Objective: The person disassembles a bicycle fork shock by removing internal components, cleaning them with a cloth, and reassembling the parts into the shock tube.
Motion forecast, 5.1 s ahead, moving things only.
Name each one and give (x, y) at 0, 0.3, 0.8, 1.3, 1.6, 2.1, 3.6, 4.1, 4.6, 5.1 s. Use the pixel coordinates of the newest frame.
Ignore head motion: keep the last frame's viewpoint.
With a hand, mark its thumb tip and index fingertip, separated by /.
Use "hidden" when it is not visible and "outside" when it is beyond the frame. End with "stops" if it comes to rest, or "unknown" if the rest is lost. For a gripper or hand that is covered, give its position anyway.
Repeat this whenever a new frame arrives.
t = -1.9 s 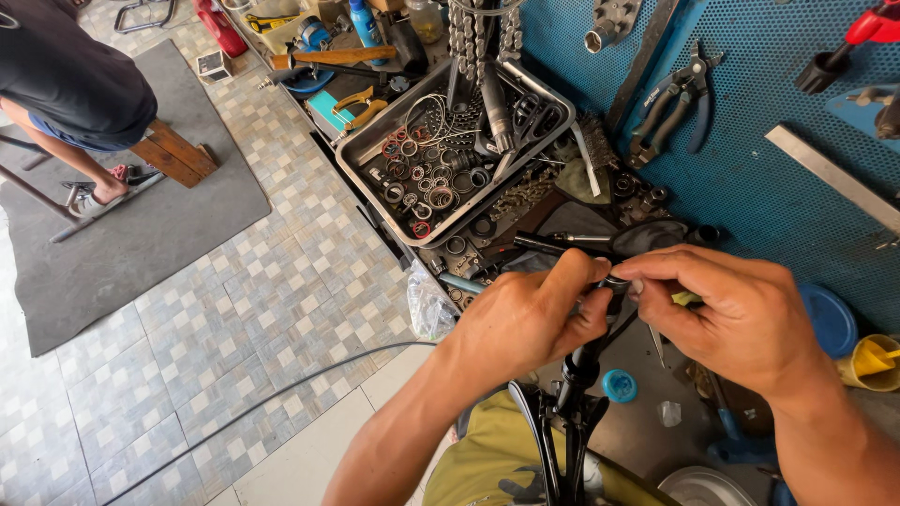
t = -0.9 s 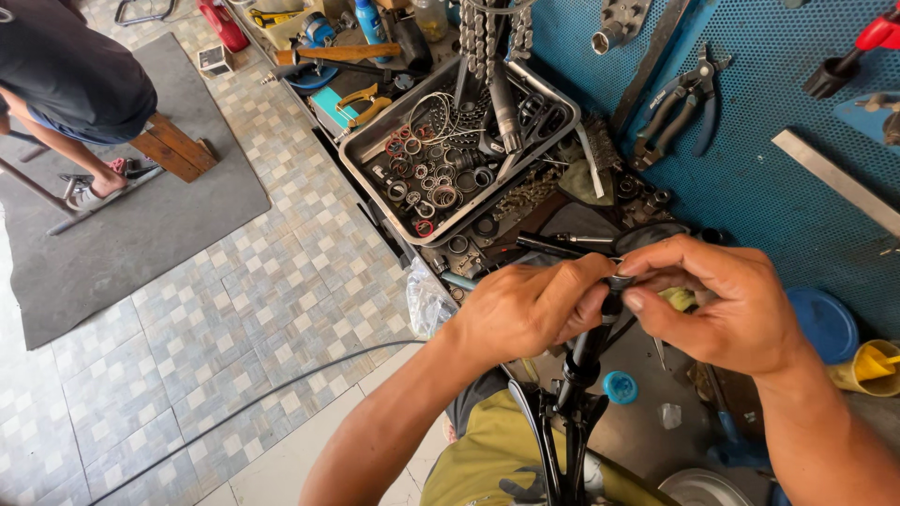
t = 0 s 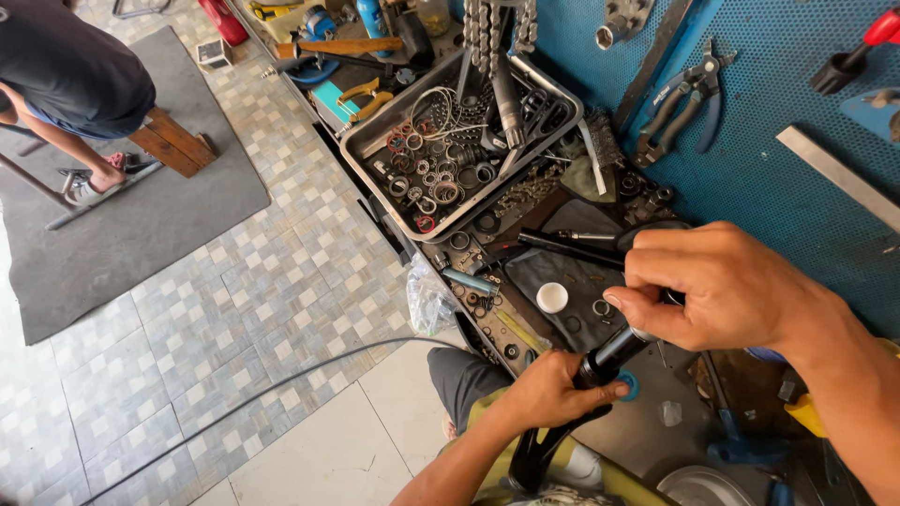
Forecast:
black bicycle fork with stanchion: (570, 401) (557, 397) (466, 400) (478, 406) (442, 407) (418, 416) (466, 418) (475, 434) (460, 422) (473, 400)
thin dark split ring: (672, 297) (738, 297) (587, 283) (566, 287) (550, 291) (509, 299) stops
silver bushing ring: (640, 335) (677, 333) (505, 301) (522, 319) (536, 352) (613, 293) (559, 294) stops
black threaded seal collar: (595, 370) (594, 371) (479, 368) (495, 384) (473, 393) (440, 398) (476, 388) (556, 341) (706, 226) (565, 368)
left hand: (624, 401)/(593, 394) (615, 402)/(579, 396) (506, 378)/(479, 408) (515, 395)/(486, 421) (472, 412)/(456, 403) (437, 420)/(420, 417) (490, 413)/(477, 403) (507, 423)/(485, 421) (492, 408)/(473, 418) (507, 383)/(522, 379)
right hand: (617, 307)/(659, 304) (678, 321)/(735, 306) (578, 290)/(585, 278) (531, 341)/(515, 302) (542, 381)/(527, 356) (605, 318)/(601, 297) (446, 413)/(463, 386) (514, 368)/(523, 356) (658, 231)/(675, 239) (552, 403)/(539, 332)

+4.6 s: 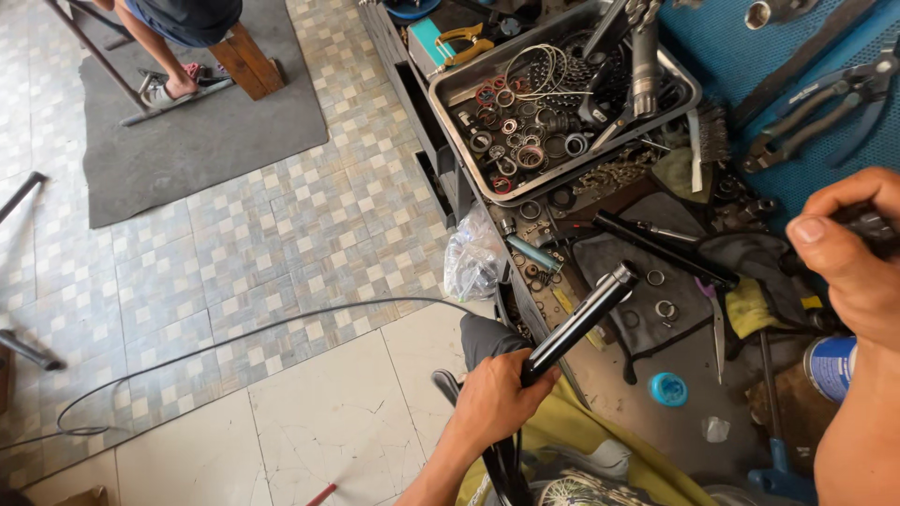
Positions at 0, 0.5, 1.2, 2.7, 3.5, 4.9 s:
black bicycle fork with stanchion: (520, 379) (554, 358) (561, 360) (549, 349) (535, 354) (540, 352)
black threaded seal collar: (865, 228) (668, 345) (635, 371) (613, 345) (601, 345) (589, 345)
left hand: (558, 373)/(533, 379) (599, 349)/(608, 349) (607, 376)/(632, 343) (605, 370)/(611, 316) (587, 373)/(595, 314) (565, 362)/(599, 312)
right hand: (801, 225)/(817, 237) (645, 377)/(645, 304) (619, 384)/(612, 333) (644, 465)/(640, 368) (809, 340)/(769, 369) (800, 304)/(814, 263)

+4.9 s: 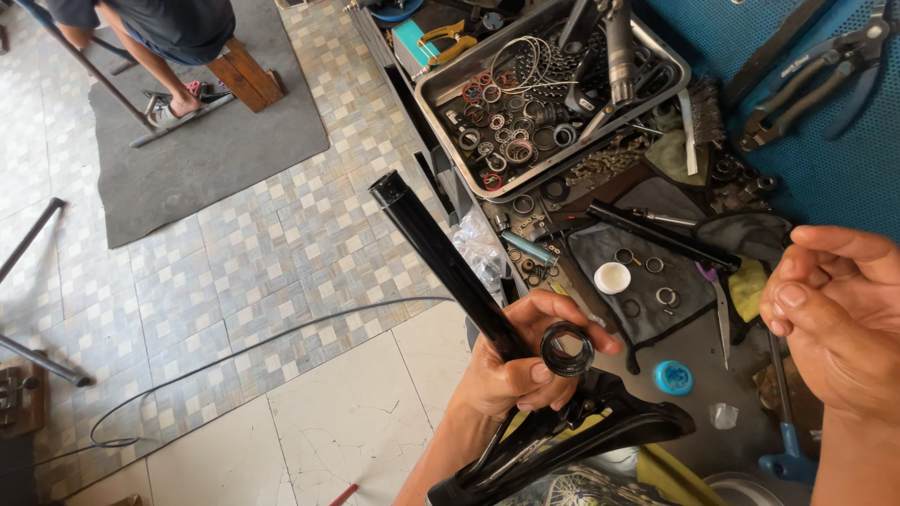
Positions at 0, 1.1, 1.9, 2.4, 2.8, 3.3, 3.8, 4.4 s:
black bicycle fork with stanchion: (517, 358) (501, 364) (502, 362) (494, 365) (496, 363) (495, 361) (497, 367) (495, 371)
black threaded seal collar: (567, 349) (537, 349) (541, 347) (533, 350) (532, 350) (533, 350) (541, 353) (538, 358)
left hand: (542, 368)/(576, 314) (522, 364)/(544, 324) (519, 359)/(548, 326) (512, 363)/(543, 327) (511, 363)/(541, 327) (513, 362)/(543, 323) (522, 367)/(550, 329) (519, 372)/(549, 335)
right hand: (791, 291)/(802, 247) (676, 301)/(679, 289) (669, 272)/(668, 254) (549, 353)/(554, 332) (543, 357)/(551, 341) (543, 354)/(554, 329) (570, 398)/(556, 355) (557, 404)/(544, 356)

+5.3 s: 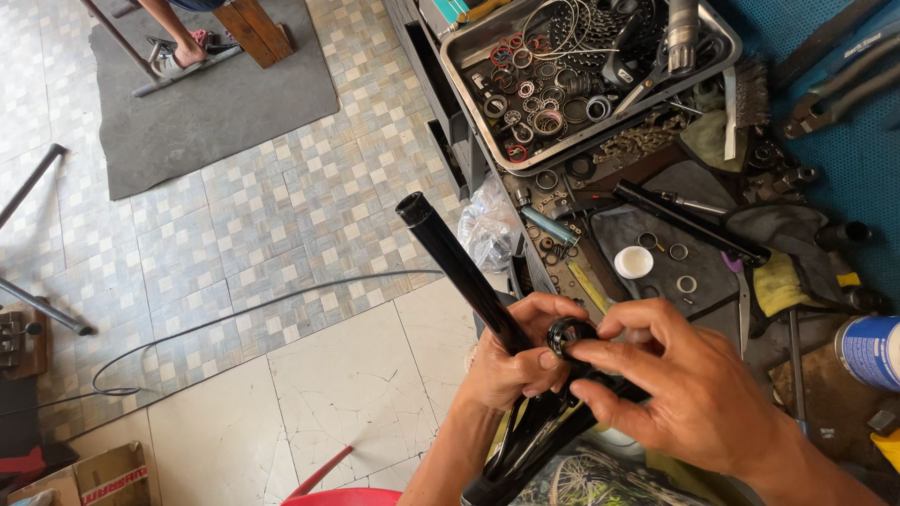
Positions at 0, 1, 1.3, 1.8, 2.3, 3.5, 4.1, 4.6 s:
black bicycle fork with stanchion: (520, 349) (528, 358) (523, 376) stops
black threaded seal collar: (570, 339) (579, 343) (568, 361) (554, 364) (555, 366) (554, 365) (557, 366) (565, 369)
left hand: (555, 358)/(576, 313) (568, 361)/(577, 320) (563, 377)/(572, 339) (551, 381)/(554, 345) (545, 375)/(555, 351) (551, 380)/(552, 347) (546, 371)/(560, 351) (553, 374)/(564, 352)
right hand: (581, 397)/(581, 350) (590, 376)/(595, 330) (577, 388)/(586, 356) (567, 391)/(575, 373) (569, 390)/(573, 346) (566, 393)/(572, 370) (564, 394)/(577, 354) (564, 393)/(581, 350)

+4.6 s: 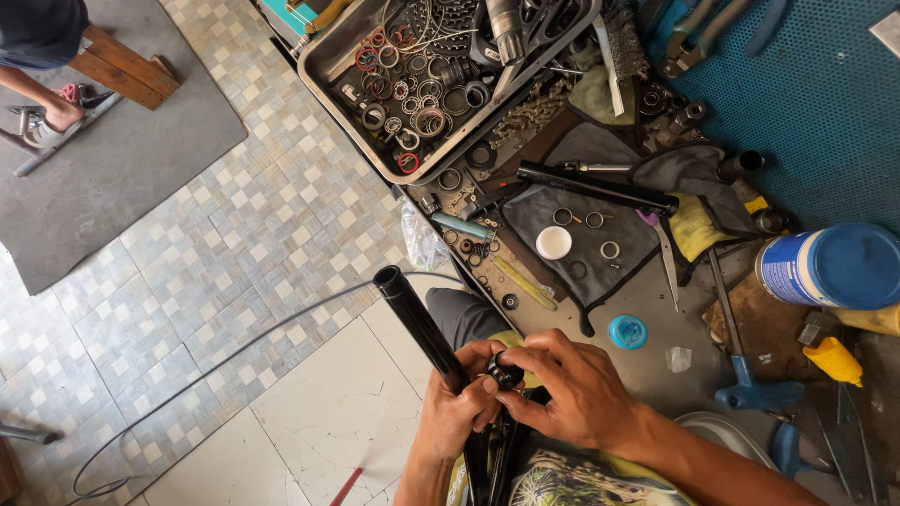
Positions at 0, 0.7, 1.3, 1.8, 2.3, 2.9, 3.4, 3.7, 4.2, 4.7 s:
black bicycle fork with stanchion: (464, 394) (470, 392) (482, 375) (478, 364) (521, 329) (577, 330) (598, 339) (602, 341) stops
black threaded seal collar: (505, 370) (508, 364) (522, 343) (582, 317) (636, 294) stops
left hand: (492, 381)/(502, 351) (498, 377)/(506, 350) (516, 353)/(520, 338) (499, 329)/(510, 320) (484, 252)/(502, 275) (559, 262)/(563, 287) (597, 297)/(595, 309) (587, 306)/(588, 312) (504, 313)/(509, 307) (512, 275)/(509, 261)
right hand: (503, 399)/(508, 354) (537, 372)/(530, 369) (525, 370)/(532, 358) (623, 282)/(630, 275) (659, 272)/(665, 260) (678, 272)/(683, 260) (700, 264)/(706, 258) (687, 252)/(689, 235) (637, 230)/(641, 205) (651, 213)/(667, 180)

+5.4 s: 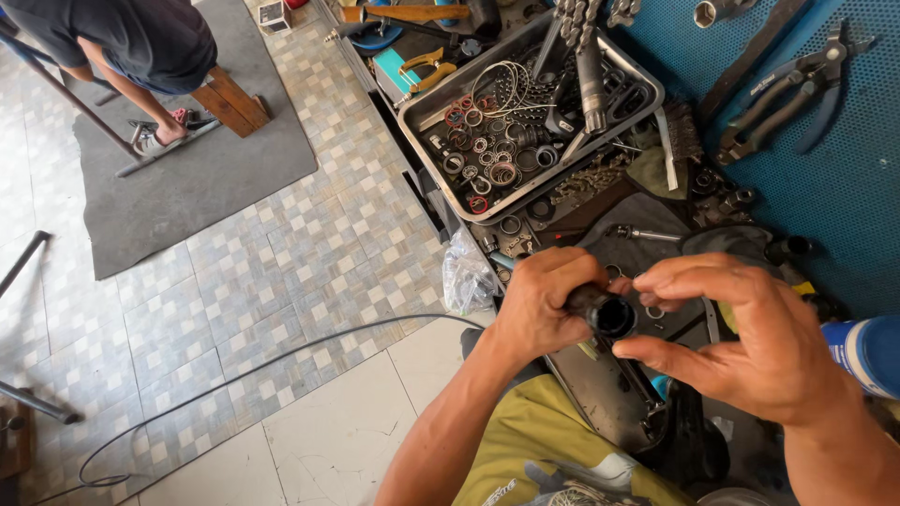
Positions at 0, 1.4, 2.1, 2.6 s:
black shock tube: (602, 309) (495, 274) (507, 276) (464, 283)
left hand: (615, 300)/(598, 287) (429, 221)/(451, 233) (432, 220)/(454, 229) (370, 256)/(406, 256)
right hand: (629, 351)/(673, 271) (557, 356)/(556, 314) (539, 323)/(566, 319) (584, 312)/(583, 340)

